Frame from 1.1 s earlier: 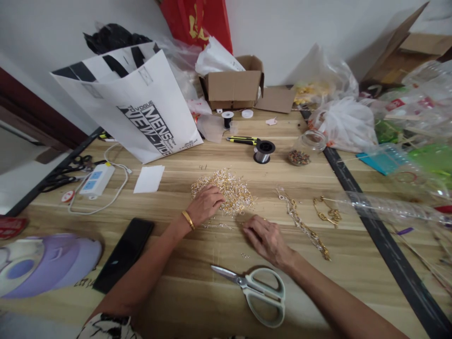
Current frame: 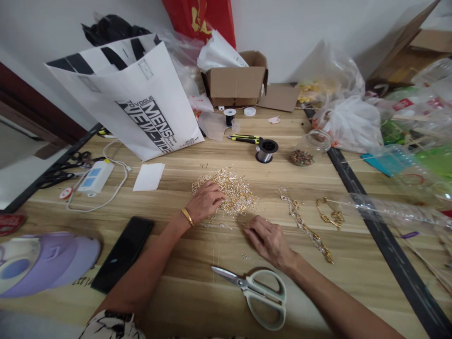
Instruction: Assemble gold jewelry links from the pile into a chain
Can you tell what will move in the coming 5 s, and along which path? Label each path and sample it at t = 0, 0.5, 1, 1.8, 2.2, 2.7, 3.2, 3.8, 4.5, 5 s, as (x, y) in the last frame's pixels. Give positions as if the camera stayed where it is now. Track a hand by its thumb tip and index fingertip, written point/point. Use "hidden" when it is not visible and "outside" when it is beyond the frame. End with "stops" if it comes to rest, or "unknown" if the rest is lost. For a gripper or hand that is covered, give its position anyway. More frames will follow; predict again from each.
left hand: (222, 199)/(225, 202) (219, 199)/(225, 204) (224, 205)/(225, 207) (224, 205)/(223, 209) (221, 202)/(221, 207) (221, 202)/(220, 206) (215, 204)/(215, 209) (214, 206)/(213, 210) (215, 205)/(213, 209) (216, 203)/(215, 208)

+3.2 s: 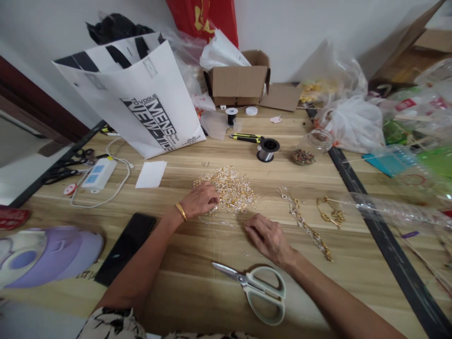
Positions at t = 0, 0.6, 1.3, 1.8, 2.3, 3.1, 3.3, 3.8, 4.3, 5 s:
left hand: (216, 201)/(216, 206) (215, 203)/(214, 208) (216, 202)/(215, 207) (217, 200)/(216, 205) (219, 200)/(217, 205) (208, 208)/(209, 211) (206, 202)/(209, 207) (206, 199)/(209, 202) (212, 195)/(214, 198) (203, 194)/(202, 198)

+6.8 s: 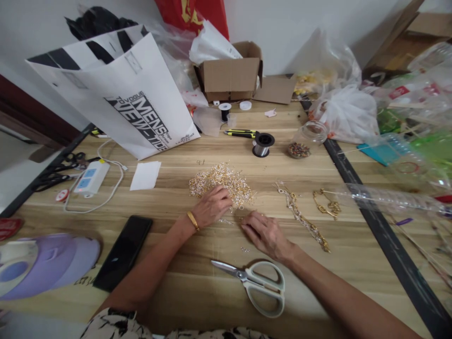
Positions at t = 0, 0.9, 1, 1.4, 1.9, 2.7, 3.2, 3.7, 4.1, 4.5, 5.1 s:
small gold link chain piece: (239, 216) (240, 216) (241, 216) (241, 216) (240, 216) (248, 206) (245, 207) (245, 207) (241, 215) stops
left hand: (232, 206)/(229, 209) (236, 205)/(233, 207) (238, 206)/(234, 208) (243, 205)/(239, 207) (241, 204)/(238, 207) (237, 196)/(240, 198) (239, 201)/(243, 202) (238, 200)/(239, 201) (243, 203)/(245, 204) (245, 205)/(244, 207) (241, 200)/(241, 202)
right hand: (245, 228)/(242, 227) (244, 228)/(241, 227) (244, 229)/(242, 228) (244, 229)/(242, 229) (244, 229)/(241, 228) (252, 212)/(252, 216) (251, 215)/(251, 218) (251, 215)/(250, 218) (245, 227)/(242, 228) stops

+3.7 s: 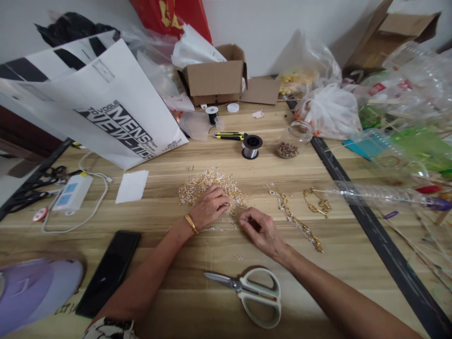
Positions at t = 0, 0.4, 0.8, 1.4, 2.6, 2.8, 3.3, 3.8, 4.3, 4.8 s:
small gold link chain piece: (236, 214) (232, 222) stops
left hand: (229, 206)/(230, 207) (234, 209)/(236, 209) (237, 211)/(235, 212) (232, 206)/(232, 207) (224, 201)/(232, 204) (222, 200)/(231, 203) (222, 200)/(234, 200) (223, 200)/(235, 198) (222, 199)/(231, 200) (222, 200)/(231, 202)
right hand: (242, 222)/(241, 225) (237, 235)/(234, 236) stops

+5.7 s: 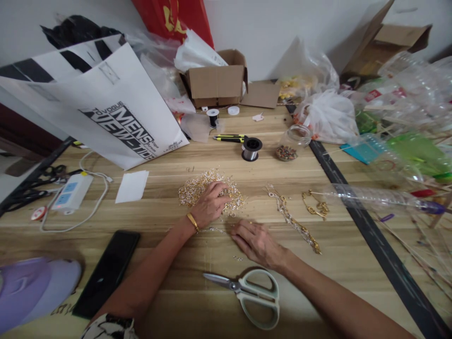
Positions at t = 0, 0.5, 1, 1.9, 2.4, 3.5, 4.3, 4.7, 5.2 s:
left hand: (222, 202)/(234, 202) (223, 201)/(234, 201) (224, 201)/(235, 200) (230, 205)/(240, 201) (230, 204)/(233, 205) (231, 207)/(238, 204) (227, 211)/(233, 208) (235, 202)/(234, 203) (236, 204)/(234, 204)

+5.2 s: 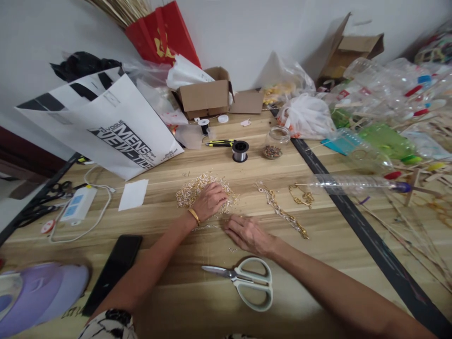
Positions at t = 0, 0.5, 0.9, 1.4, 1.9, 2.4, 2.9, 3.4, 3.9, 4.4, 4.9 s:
left hand: (229, 201)/(228, 202) (228, 202)/(227, 205) (232, 204)/(231, 205) (226, 201)/(228, 202) (229, 196)/(230, 197) (216, 198)/(217, 200) (212, 207)/(216, 206) (211, 207)/(217, 207) (210, 207)/(212, 205) (210, 205)/(210, 206) (209, 202)/(211, 204)

